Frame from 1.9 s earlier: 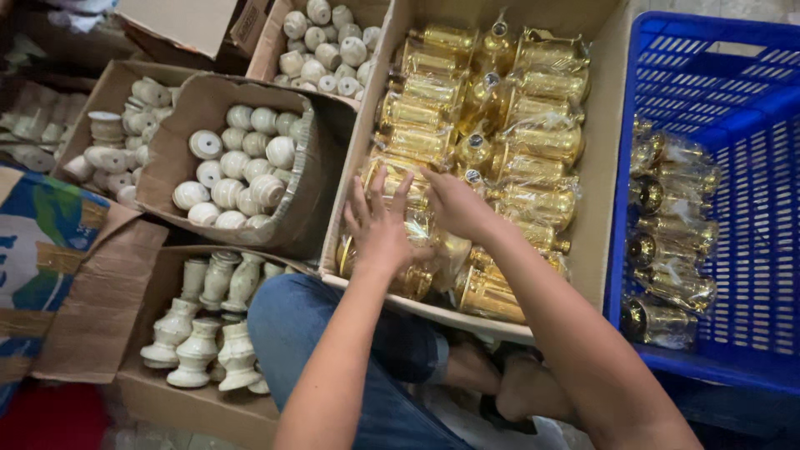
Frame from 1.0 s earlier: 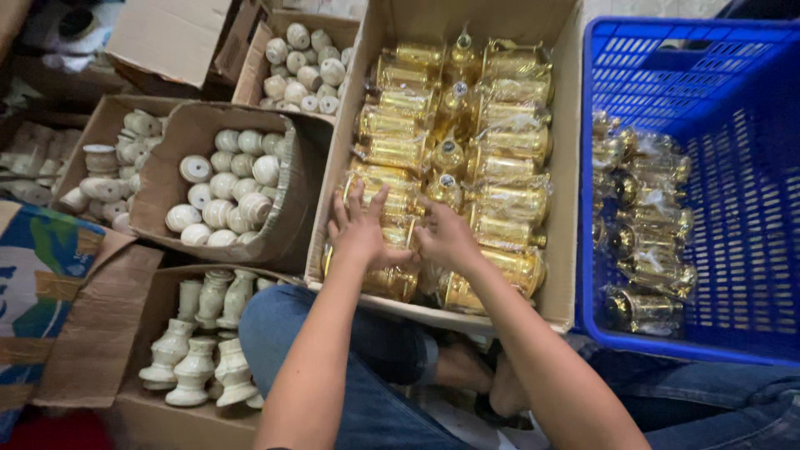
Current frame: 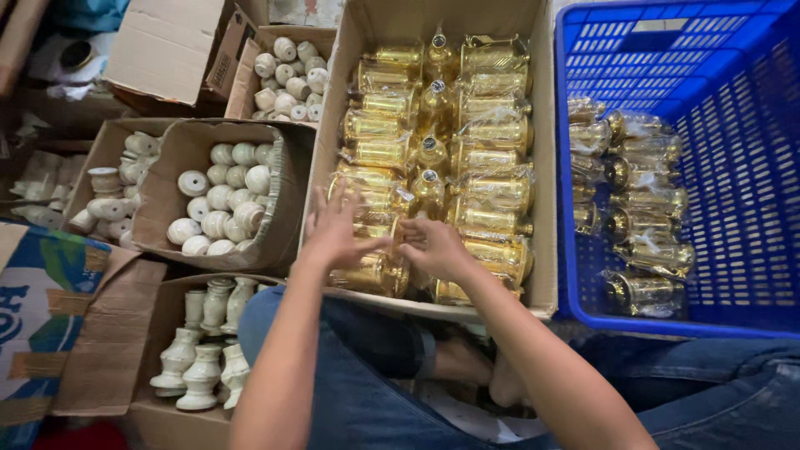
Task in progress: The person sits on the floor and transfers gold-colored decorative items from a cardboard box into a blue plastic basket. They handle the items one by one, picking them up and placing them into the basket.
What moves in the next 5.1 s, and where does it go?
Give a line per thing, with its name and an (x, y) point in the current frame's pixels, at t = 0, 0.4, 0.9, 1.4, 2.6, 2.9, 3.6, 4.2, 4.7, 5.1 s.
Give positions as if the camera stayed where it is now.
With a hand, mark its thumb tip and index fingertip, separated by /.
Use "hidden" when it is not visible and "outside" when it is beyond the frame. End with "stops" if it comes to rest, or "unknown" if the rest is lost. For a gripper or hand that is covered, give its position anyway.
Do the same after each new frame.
left hand: (396, 246)/(360, 190) (328, 247)/(320, 218) (333, 225)/(322, 193) (348, 247)/(325, 198) (397, 208)/(381, 181) (398, 210)/(380, 183) (404, 218)/(383, 181) (407, 221)/(389, 184) (401, 221)/(386, 184) (399, 211)/(382, 175)
right hand: (397, 250)/(399, 225) (401, 249)/(403, 226) (402, 252)/(395, 234) (400, 256)/(398, 231) (396, 245)/(405, 213) (395, 242)/(402, 206) (707, 226)/(701, 203) (693, 255)/(680, 232) (642, 299)/(614, 265) (631, 313)/(622, 306)

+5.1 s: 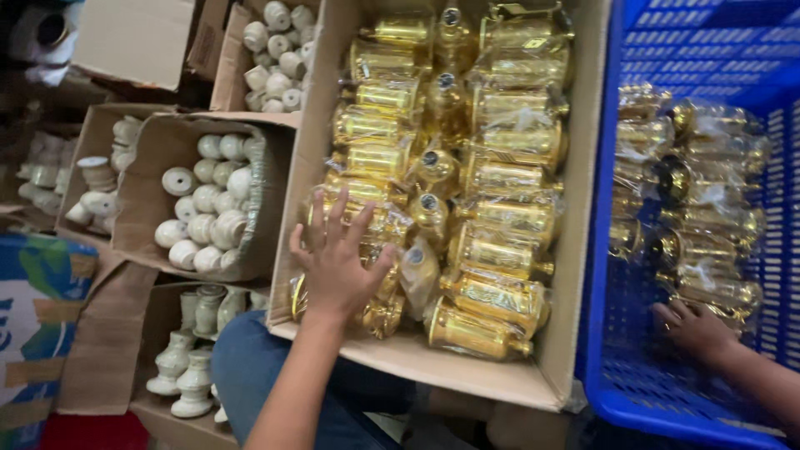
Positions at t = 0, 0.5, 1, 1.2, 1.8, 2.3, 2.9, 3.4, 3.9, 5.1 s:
plastic-wrapped gold trophy piece: (700, 328) (716, 316) (699, 285) (740, 249) (538, 396) (491, 379) (479, 414) (497, 309) (462, 249) (351, 187)
left hand: (392, 248)/(373, 202) (295, 249)/(290, 232) (327, 300)/(320, 270) (329, 306)/(328, 283) (481, 385)/(558, 366) (450, 382)/(486, 319) (433, 432)/(467, 359) (425, 348)/(412, 240) (402, 250)/(374, 208) (391, 258)/(347, 211)
right hand: (670, 336)/(660, 326) (698, 333)/(679, 323) (709, 309)/(696, 264) (799, 285)/outside (594, 404)/(573, 342) (511, 443)/(557, 332) outside/(485, 349) (505, 369)/(530, 293) (453, 302)/(500, 222) (385, 192)/(388, 174)

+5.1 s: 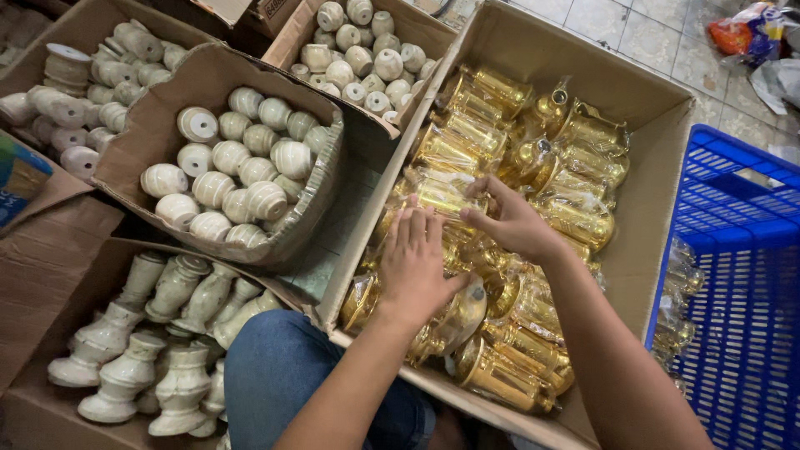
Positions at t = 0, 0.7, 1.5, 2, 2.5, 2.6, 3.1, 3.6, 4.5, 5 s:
plastic-wrapped gold trophy piece: (448, 202) (439, 206) (438, 214) (445, 216) (429, 228) (428, 228) (417, 233) (424, 235) stops
left hand: (477, 282)/(438, 224) (425, 236)/(410, 203) (427, 234)/(418, 204) (411, 216)/(419, 191) (387, 211)/(374, 185) (393, 214)/(374, 193) (397, 211)/(372, 191) (368, 177)/(357, 171) (340, 226)/(343, 207) (699, 257)/(718, 256)
right hand: (469, 218)/(472, 202) (468, 218)/(477, 203) (456, 206)/(458, 182) (484, 179)/(482, 164) (466, 224)/(488, 200) (457, 233)/(487, 199) (454, 234)/(488, 203) (470, 234)/(490, 209) (682, 426)/(669, 368) (589, 449)/(595, 383)

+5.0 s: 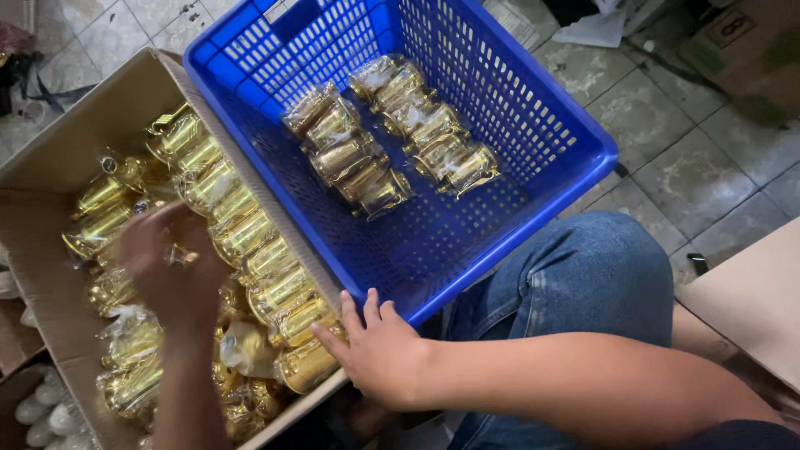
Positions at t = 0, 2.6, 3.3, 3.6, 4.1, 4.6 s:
plastic-wrapped gold trophy piece: (382, 194) (401, 173) (271, 289) (299, 325) (283, 337) (289, 377)
left hand: (189, 220)/(191, 205) (395, 183)/(399, 178) (274, 318)/(264, 297) (294, 341)/(292, 329) (278, 375)/(259, 352) (291, 394)/(291, 360)
right hand: (351, 371)/(313, 326) (382, 410)/(362, 380) (317, 317)/(305, 255) (285, 360)/(289, 336) (295, 333)/(314, 332) (292, 400)/(289, 388)

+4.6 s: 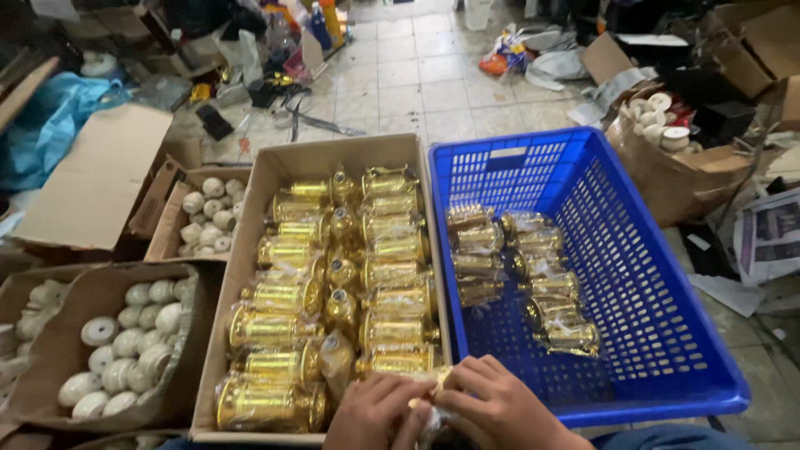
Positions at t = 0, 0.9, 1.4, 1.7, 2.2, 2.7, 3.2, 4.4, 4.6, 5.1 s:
plastic-wrapped gold trophy piece: (431, 394) (422, 379) (419, 357) (417, 353) (422, 365) (418, 364) (404, 400) (310, 304) (272, 281) (249, 237)
left hand: (429, 407)/(433, 382) (403, 401)/(413, 382) (426, 385)/(414, 392) (436, 380)/(428, 370) (414, 363)/(413, 364) (398, 352)/(396, 355) (377, 355)/(381, 360) (301, 296)/(303, 285) (295, 286)/(282, 279) (284, 319)/(275, 278)
right hand: (434, 411)/(434, 401) (424, 390)/(430, 398) (445, 369)/(427, 355) (455, 365)/(441, 352) (448, 373)/(433, 358) (448, 372)/(429, 362) (431, 422)/(402, 380) (302, 343)/(335, 282) (267, 321)/(293, 261) (260, 271)/(270, 219)

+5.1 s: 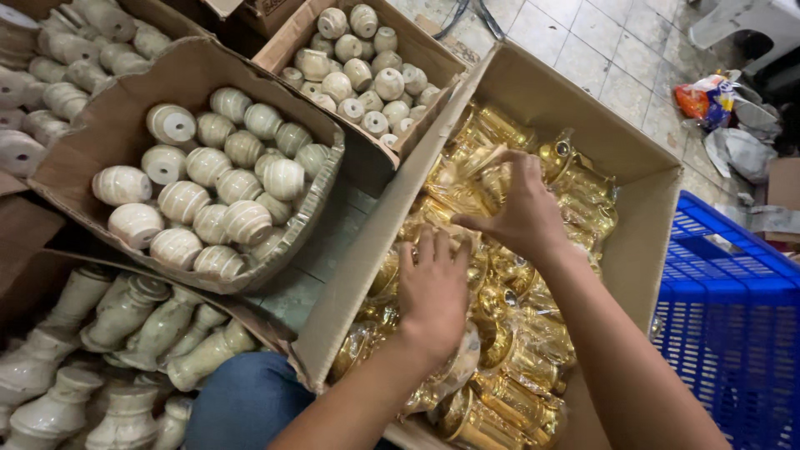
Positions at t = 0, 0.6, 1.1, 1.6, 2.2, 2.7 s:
plastic-wrapped gold trophy piece: (481, 185) (452, 188) (439, 197) (443, 202) (463, 208) (463, 208)
left hand: (456, 307)/(465, 246) (438, 308)/(459, 254) (443, 311)/(456, 252) (468, 303)/(444, 241) (485, 286)/(462, 232) (407, 269)/(381, 216)
right hand: (452, 226)/(499, 168) (432, 210)/(456, 177) (431, 220)/(441, 179) (437, 214)/(439, 185) (510, 209)/(508, 193) (449, 368)/(468, 328)

